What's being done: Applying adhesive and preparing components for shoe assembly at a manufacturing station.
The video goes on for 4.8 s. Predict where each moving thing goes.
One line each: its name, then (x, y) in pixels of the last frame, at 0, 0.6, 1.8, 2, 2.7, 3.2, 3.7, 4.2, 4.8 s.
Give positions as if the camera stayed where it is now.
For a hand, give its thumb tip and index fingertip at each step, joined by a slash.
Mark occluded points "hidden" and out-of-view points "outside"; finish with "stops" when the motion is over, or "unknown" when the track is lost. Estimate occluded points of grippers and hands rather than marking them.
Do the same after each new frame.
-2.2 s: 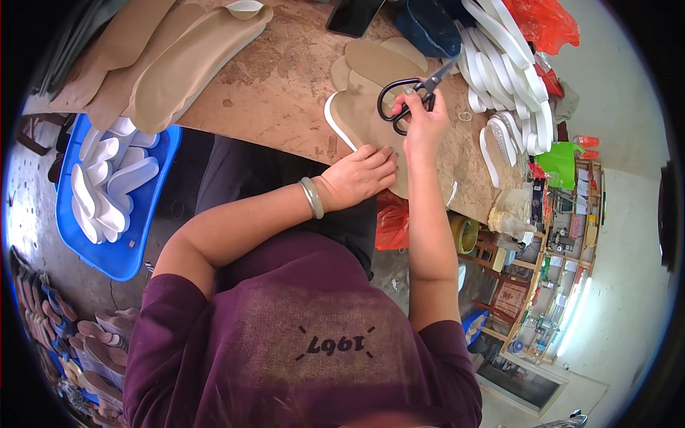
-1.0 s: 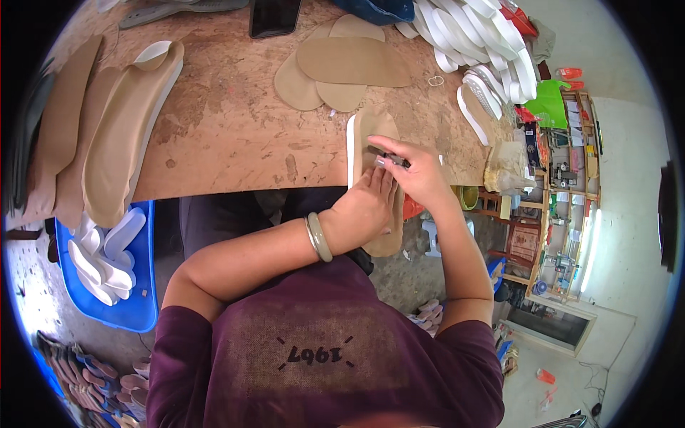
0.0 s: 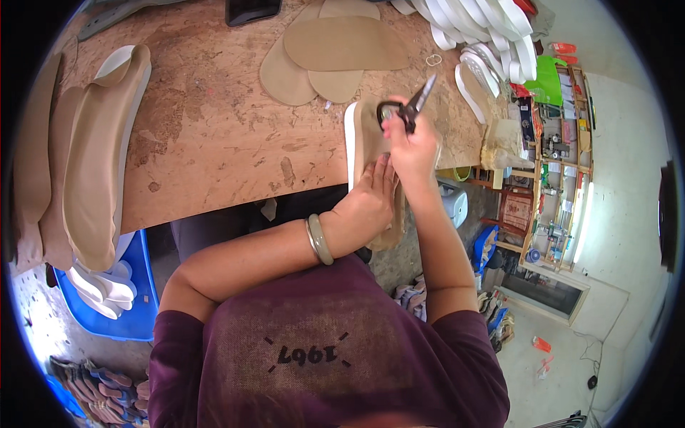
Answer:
black-handled scissors: (408, 110) (409, 100) (354, 138) (409, 91) (395, 143) (439, 131) (435, 120) (415, 107) (418, 108)
white sole with tan covering: (374, 171) (373, 168) (311, 159) (316, 158) (313, 126) (323, 131) (320, 130) stops
left hand: (381, 221)/(387, 172) (380, 219)/(387, 169) (351, 193)/(361, 155) (353, 184)/(368, 153) (355, 179)/(370, 155) (357, 175)/(373, 151) stops
right hand: (389, 117)/(387, 101) (398, 110)/(399, 92) (363, 133)/(354, 121) (391, 93)/(393, 76) (381, 148)/(377, 135) (430, 120)/(435, 105) (425, 109)/(423, 98) (406, 98)/(400, 88) (408, 97)/(404, 85)

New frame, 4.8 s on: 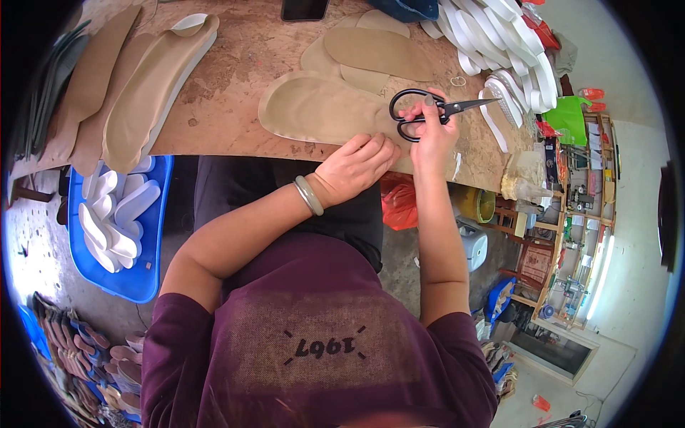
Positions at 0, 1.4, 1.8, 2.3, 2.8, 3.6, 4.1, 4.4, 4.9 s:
black-handled scissors: (437, 110) (399, 89) (362, 105) (344, 100) (381, 86) (315, 70) (367, 61) (319, 45) (351, 61)
left hand: (376, 165)/(396, 147) (366, 164)/(382, 141) (365, 167)/(384, 144) (365, 167)/(382, 146) (363, 163)/(383, 142) (367, 170)/(385, 146) (345, 153)/(360, 130) (344, 158)/(360, 142) (367, 157)/(350, 119)
right hand: (428, 98)/(426, 89) (381, 90)/(382, 80) (354, 105)/(357, 91) (344, 102)/(338, 90) (377, 85)/(374, 70) (317, 81)/(316, 68) (350, 64)/(346, 52) (310, 65)/(308, 51) (340, 64)/(331, 50)

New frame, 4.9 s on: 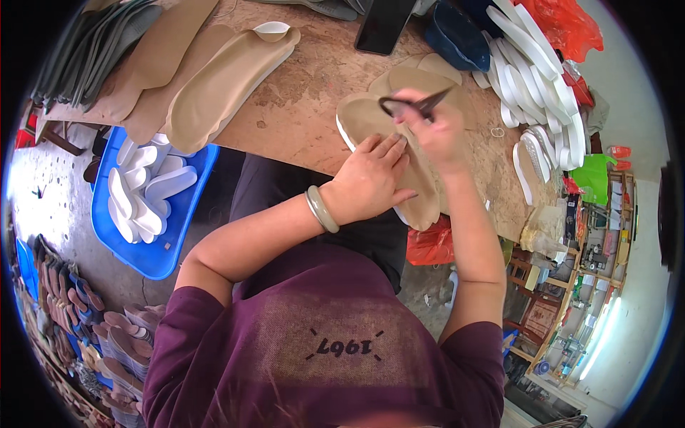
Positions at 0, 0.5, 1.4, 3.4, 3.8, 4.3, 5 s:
black-handled scissors: (417, 107) (409, 94) (389, 112) (480, 161) stops
white sole with tan covering: (390, 158) (389, 160) (388, 162) (386, 182) (386, 181) (388, 185) (385, 187)
left hand: (411, 193)/(403, 155) (408, 195)/(406, 160) (405, 193)/(403, 158) (422, 128)/(421, 121) (425, 120)/(418, 118) (423, 117)/(415, 117) (429, 127)/(421, 123)
right hand: (405, 106)/(399, 91) (392, 96)/(389, 85) (380, 109)/(373, 91) (432, 134)/(433, 129) (432, 129)/(433, 117) (433, 132)/(434, 120) (434, 140)/(437, 126)

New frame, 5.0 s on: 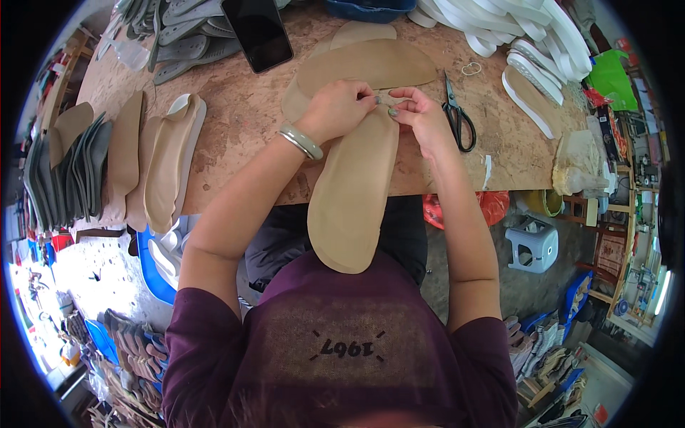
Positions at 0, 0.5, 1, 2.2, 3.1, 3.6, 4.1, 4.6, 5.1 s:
white sole with tan covering: (355, 185) (354, 187) (350, 190) (314, 181) (350, 163) (362, 167) (538, 148) stops
translucent funnel-shaped glue lid: (589, 182) (589, 182) (589, 182) (589, 182) (589, 182) (585, 180) (587, 177) (586, 183) (548, 199)
left hand: (374, 102)/(368, 101) (373, 113)/(372, 105) (360, 134)/(364, 122) (354, 185)/(372, 139) (331, 178)/(360, 133) (340, 179)/(360, 128) (566, 133)/(588, 135) (571, 147)/(583, 153) (569, 141)/(583, 152)
right hand: (390, 112)/(388, 95) (388, 115)/(386, 90) (390, 127)/(383, 111) (407, 143)/(402, 122) (598, 186)/(609, 193) (595, 165)/(597, 168) (595, 163)/(596, 162) (583, 174)/(586, 174) (522, 209)/(530, 205)

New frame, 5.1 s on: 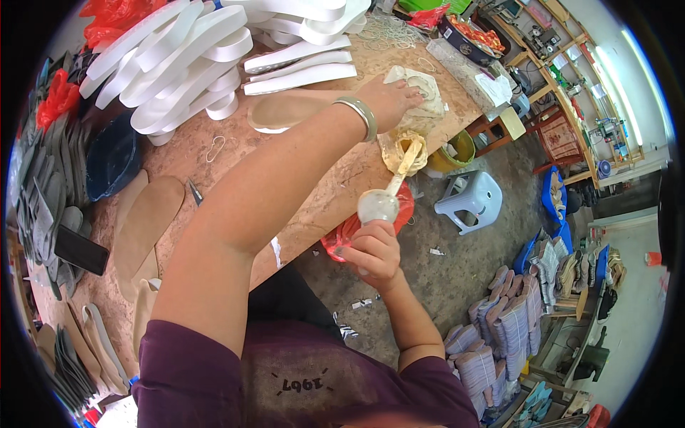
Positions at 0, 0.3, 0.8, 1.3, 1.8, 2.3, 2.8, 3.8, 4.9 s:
white sole with tan covering: (146, 310) (146, 310) (146, 310) (146, 310) (151, 334) (152, 327) (151, 328) (150, 330) (121, 356)
translucent funnel-shaped glue lid: (377, 212) (367, 211) (315, 171) stops
wooden glue brush: (405, 167) (405, 167) (405, 167) (405, 167) (418, 158) (430, 159) (436, 174) (437, 177) (203, 217)
left hand: (387, 106)/(420, 99) (385, 108)/(422, 100) (374, 85)/(402, 54) (209, 225)/(224, 197) (147, 325)/(138, 304) (166, 337)/(152, 316) unknown
right hand: (341, 253)/(339, 249) (338, 248)/(335, 245) (296, 184)/(310, 146) (423, 183)/(437, 163) (426, 172)/(431, 161) (437, 172)/(440, 164) (444, 188)/(444, 177) (444, 187)/(443, 186) (238, 216)/(237, 213)

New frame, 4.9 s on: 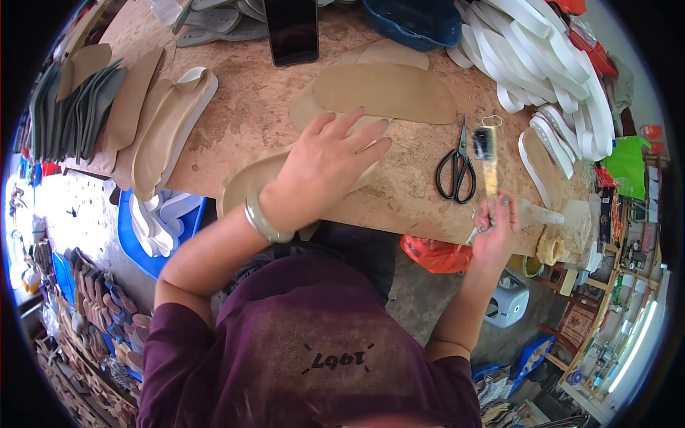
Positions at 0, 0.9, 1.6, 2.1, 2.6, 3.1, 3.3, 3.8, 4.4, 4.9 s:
white sole with tan covering: (294, 184) (299, 189) (304, 162) (305, 166) (299, 173) (288, 180) (286, 185) (282, 189) (283, 189) (275, 191)
wooden glue brush: (489, 169) (458, 159) (440, 8) (405, 23) (431, 19) (470, 95) (434, 156) (401, 171) (413, 190) (499, 166)
left hand: (358, 162)/(375, 141) (349, 177)/(354, 168) (345, 185)/(356, 174) (344, 187)/(356, 175) (341, 188)/(354, 175) (348, 209)/(358, 172) (345, 200)/(357, 166) (342, 192)/(360, 164) (340, 192)/(358, 165) (327, 195)/(337, 152)
right hand: (503, 197)/(495, 189) (479, 179)/(471, 174) (456, 25)/(455, 27) (425, 27)/(426, 25) (453, 27)/(453, 30) (492, 114)/(481, 111) (463, 179)/(459, 171) (418, 204)/(420, 194) (434, 223)/(436, 213) (504, 215)/(507, 202)

